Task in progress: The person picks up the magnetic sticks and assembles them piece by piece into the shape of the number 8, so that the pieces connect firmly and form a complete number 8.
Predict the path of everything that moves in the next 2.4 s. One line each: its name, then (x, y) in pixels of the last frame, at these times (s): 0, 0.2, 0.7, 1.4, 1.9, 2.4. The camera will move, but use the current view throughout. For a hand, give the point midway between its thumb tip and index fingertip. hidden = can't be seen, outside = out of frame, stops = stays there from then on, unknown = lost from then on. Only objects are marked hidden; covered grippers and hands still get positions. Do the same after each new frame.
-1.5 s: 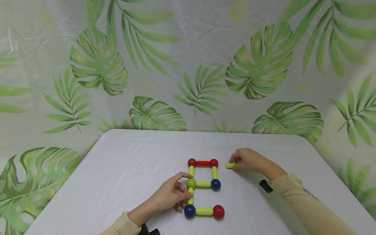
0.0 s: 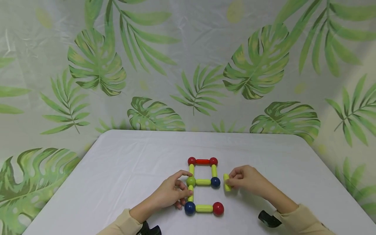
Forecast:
yellow-green magnetic stick: (227, 183) (224, 185) (219, 188) (218, 191) (217, 193) hidden
right hand: (229, 181) (226, 184) (221, 187) (220, 190) (220, 191) unknown

